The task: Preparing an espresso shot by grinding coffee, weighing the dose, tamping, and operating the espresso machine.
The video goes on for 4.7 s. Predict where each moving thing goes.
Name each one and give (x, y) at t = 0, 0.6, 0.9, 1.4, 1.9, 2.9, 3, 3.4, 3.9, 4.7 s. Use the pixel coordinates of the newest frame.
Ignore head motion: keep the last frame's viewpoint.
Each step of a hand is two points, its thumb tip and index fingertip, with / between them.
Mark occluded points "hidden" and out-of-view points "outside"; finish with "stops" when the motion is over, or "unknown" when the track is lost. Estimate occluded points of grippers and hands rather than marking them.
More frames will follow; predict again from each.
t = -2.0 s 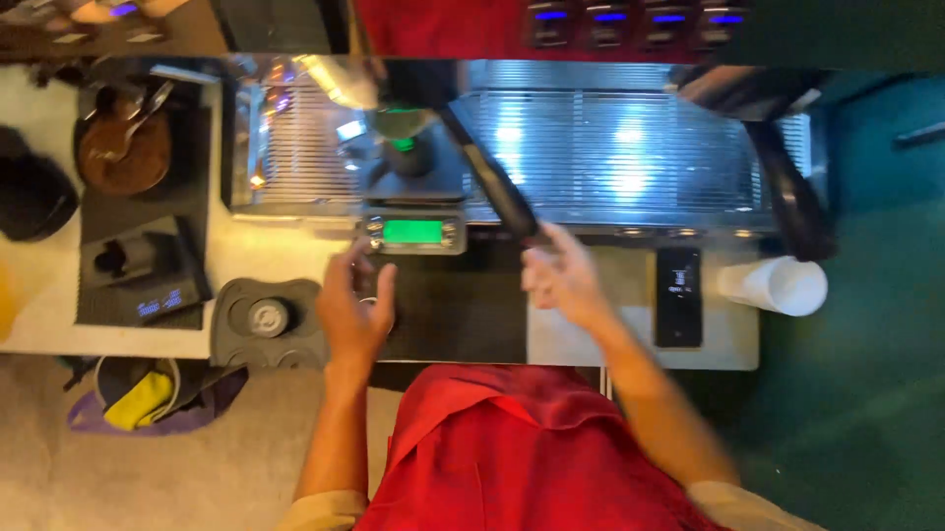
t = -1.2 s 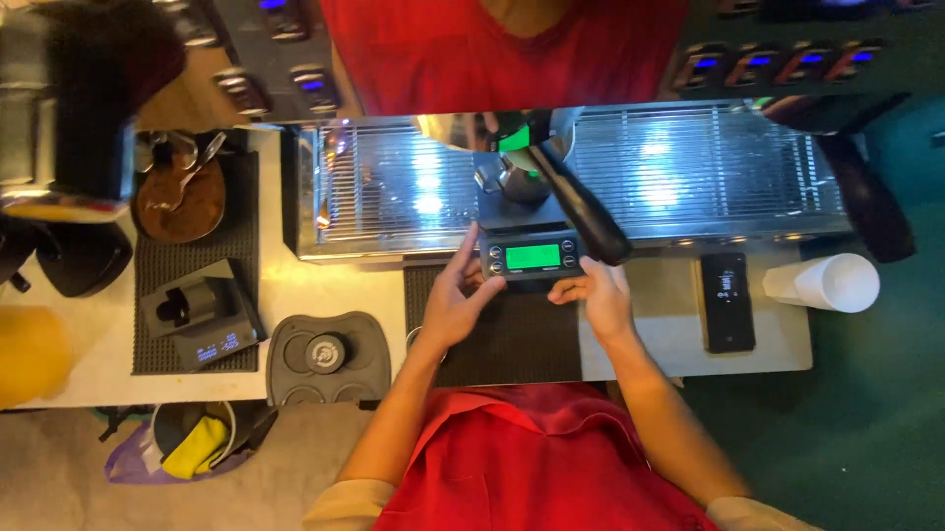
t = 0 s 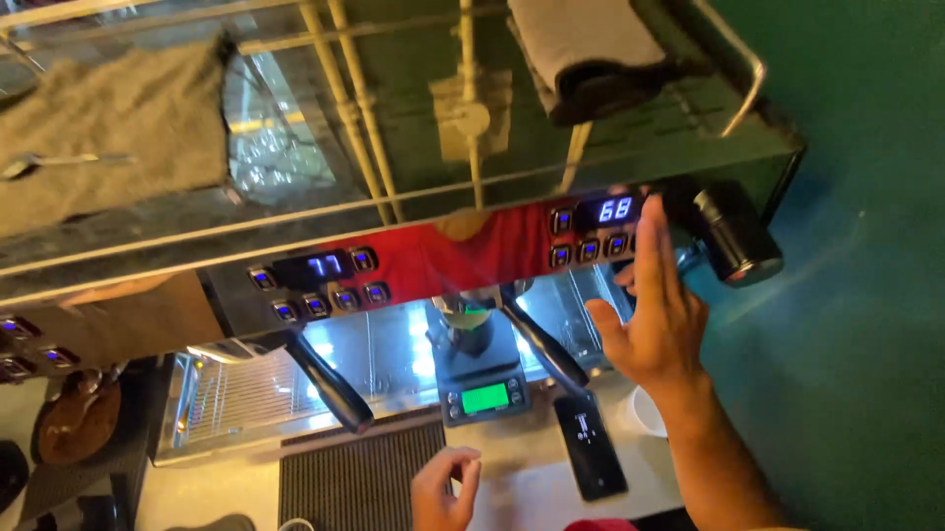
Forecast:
portafilter with black handle: (316, 372) (311, 364) (236, 381) (181, 366) (239, 392) (212, 383) (228, 395) (207, 512) outside outside
left hand: (471, 459)/(477, 456) (372, 499)/(377, 492) (291, 507)/(297, 497) outside outside (263, 530)/(269, 522) (260, 530)/(265, 523) outside outside outside
right hand: (605, 309)/(665, 235) (372, 376)/(346, 398) (257, 377)/(256, 383) (212, 351)/(236, 332) (256, 395)/(276, 376) (222, 390)/(240, 368) (242, 406)/(257, 385) (278, 510)/(266, 518) outside outside

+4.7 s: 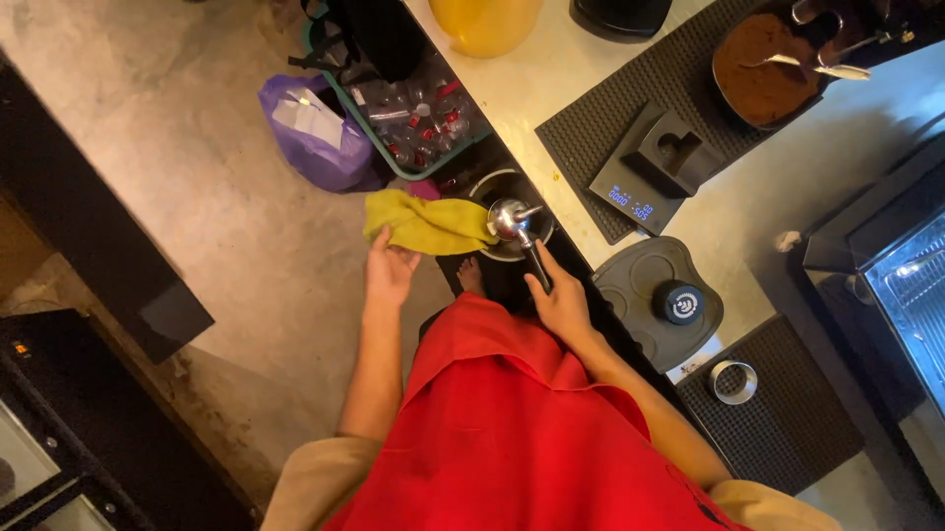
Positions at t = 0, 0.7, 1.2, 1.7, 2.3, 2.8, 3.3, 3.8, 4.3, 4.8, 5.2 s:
portafilter with black handle: (526, 245) (543, 271) (547, 249) (539, 233) (554, 272) (738, 422) (770, 413) (745, 194) (715, 152) stops
yellow cleaning cloth: (425, 223) (507, 218) (499, 234) (466, 214) hidden hidden hidden hidden hidden hidden hidden
metal dosing ring: (732, 382) (732, 382) (732, 382) (732, 382) (732, 382) (723, 373) (769, 384) (728, 162) (690, 126) stops
left hand: (392, 226)/(388, 246) (528, 260)/(521, 243) (513, 276)/(523, 233) (469, 219)/(463, 210) (496, 246)/(486, 214) (713, 356)/(742, 340) (764, 426)/(818, 376) (643, 182)/(687, 91) (637, 175)/(678, 94) (610, 177)/(622, 143) (519, 297)/(525, 284)
right hand: (531, 277)/(535, 242) (539, 299)/(526, 283) (551, 296)/(539, 282) (542, 277)/(551, 235) (560, 306)/(543, 287) (723, 432)/(723, 414) (782, 441)/(775, 420) (760, 210)/(769, 215) (686, 206)/(700, 194) (676, 238)/(685, 220) (584, 293)/(577, 282)

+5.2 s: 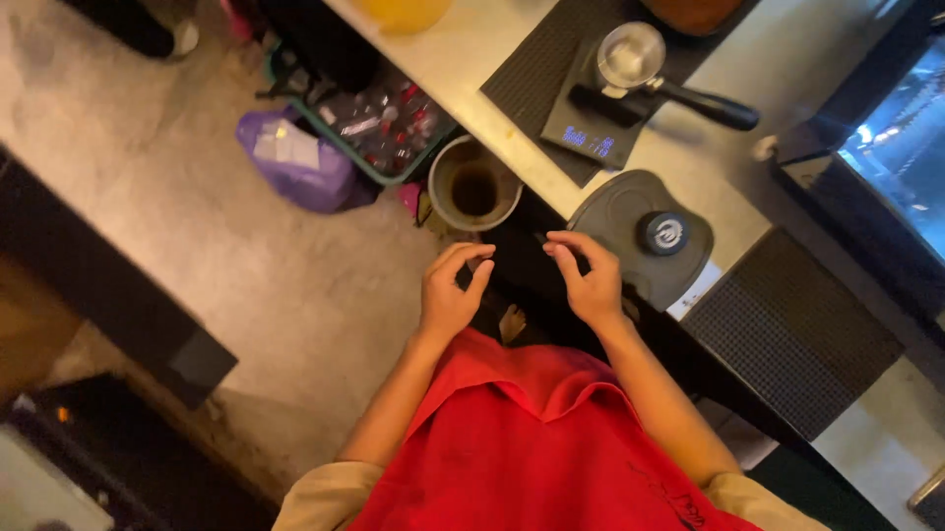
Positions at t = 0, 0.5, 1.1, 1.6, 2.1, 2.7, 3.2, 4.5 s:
yellow cleaning cloth: hidden (402, 214) (431, 204) (435, 203) (413, 232) (439, 245) (449, 96) (434, 155)
left hand: (490, 261)/(494, 247) (418, 267)/(419, 260) (431, 224)/(425, 217) (429, 222)/(432, 218) (421, 231)/(423, 228) (455, 237)/(445, 216) (471, 156)/(477, 139) (370, 174)/(371, 161)
right hand: (557, 246)/(548, 237) (453, 262)/(446, 255) (439, 221)/(443, 214) (439, 229)/(447, 218) (424, 240)/(423, 225) (458, 225)/(446, 204) (487, 169)/(488, 144) (510, 184)/(508, 158)

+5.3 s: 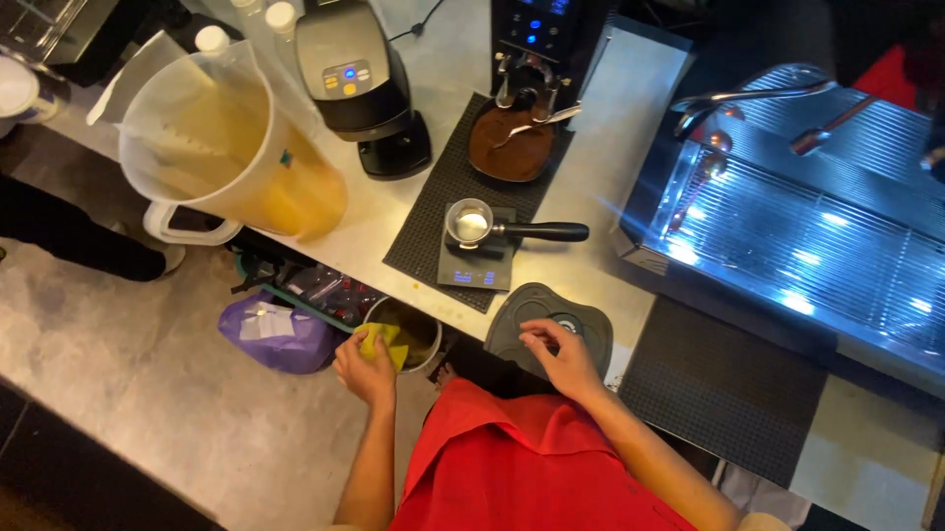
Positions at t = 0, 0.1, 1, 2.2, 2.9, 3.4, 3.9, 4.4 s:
yellow cleaning cloth: (382, 344) (374, 345) (392, 326) stops
metal spoon: (539, 124) (539, 124) (545, 128) hidden (517, 114) (548, 129) (551, 134) (511, 179)
left hand: (381, 338)/(368, 334) (393, 340)/(382, 339) (430, 227)/(426, 216) (438, 228)/(433, 228) stops
right hand: (526, 334)/(520, 326) (534, 334)/(527, 326) (585, 110)/(585, 116) (511, 132)/(509, 118) (521, 134)/(519, 128) (566, 129)/(552, 133) (584, 135)/(567, 136) (545, 174)/(529, 181)

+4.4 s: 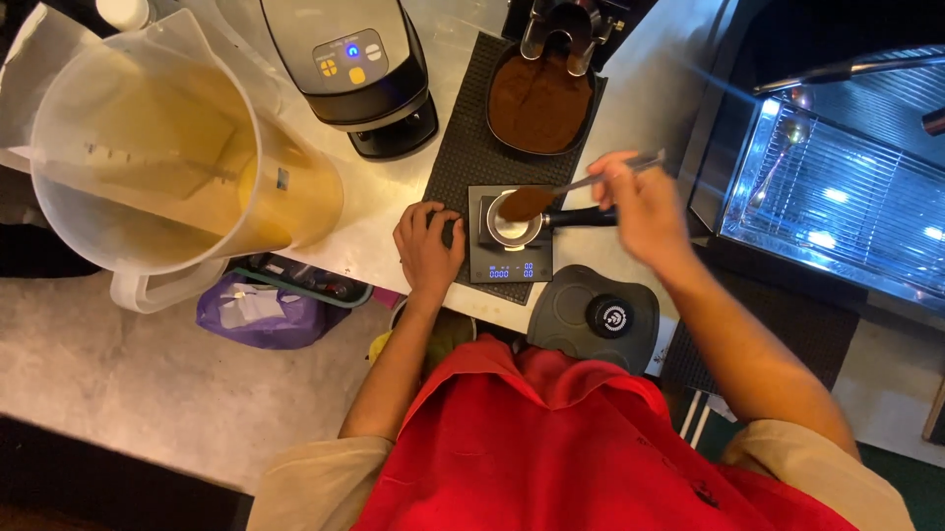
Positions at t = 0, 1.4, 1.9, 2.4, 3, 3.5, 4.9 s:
metal spoon: (579, 183) (601, 152) (628, 166) (591, 115) (608, 145) (614, 184) (582, 216)
right hand: (611, 165)/(589, 173) (637, 139)/(617, 143) (664, 183)/(642, 197) (618, 103)/(614, 97) (646, 133)/(637, 127) (658, 196)/(644, 197) (613, 211)/(608, 215)

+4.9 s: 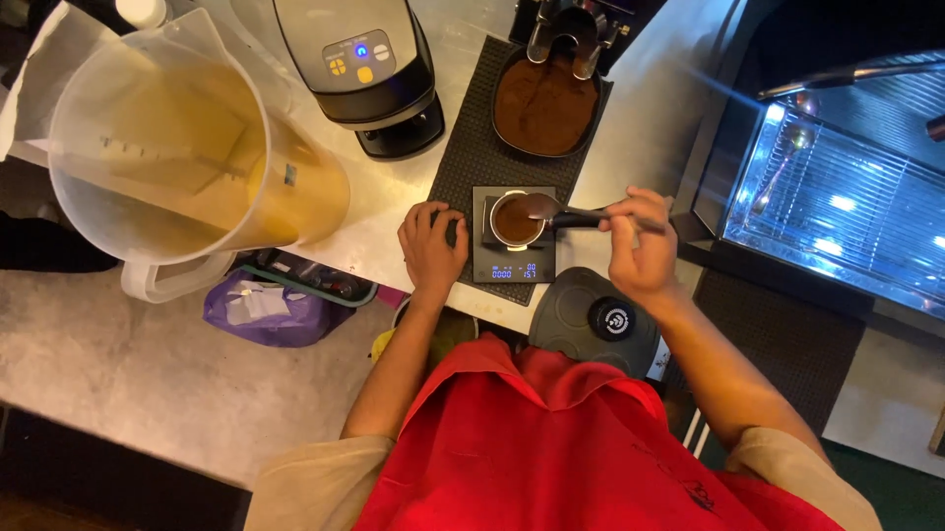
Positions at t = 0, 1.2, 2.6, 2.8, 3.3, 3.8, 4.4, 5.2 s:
portafilter with black handle: (558, 218) (558, 218) (558, 218) (558, 219) (700, 384) (766, 397) outside (839, 425)
metal dosing ring: (517, 220) (517, 220) (517, 220) (515, 214) (683, 337) (747, 349) outside (810, 366)
metal spoon: (588, 215) (583, 118) (596, 114) (596, 114) hidden hidden hidden hidden
left hand: (462, 220)/(459, 220) (461, 220)/(459, 221) (464, 222)/(460, 223) (463, 219)/(461, 221) (576, 313)/(579, 315) (793, 421)/(779, 411) outside (849, 430)/(841, 428)
right hand: (619, 211)/(614, 215) (610, 107)/(605, 106) (585, 181)/(590, 190) (564, 197)/(585, 240) (685, 390)/(667, 412) (740, 406)/(722, 407) outside (821, 433)/(774, 417)

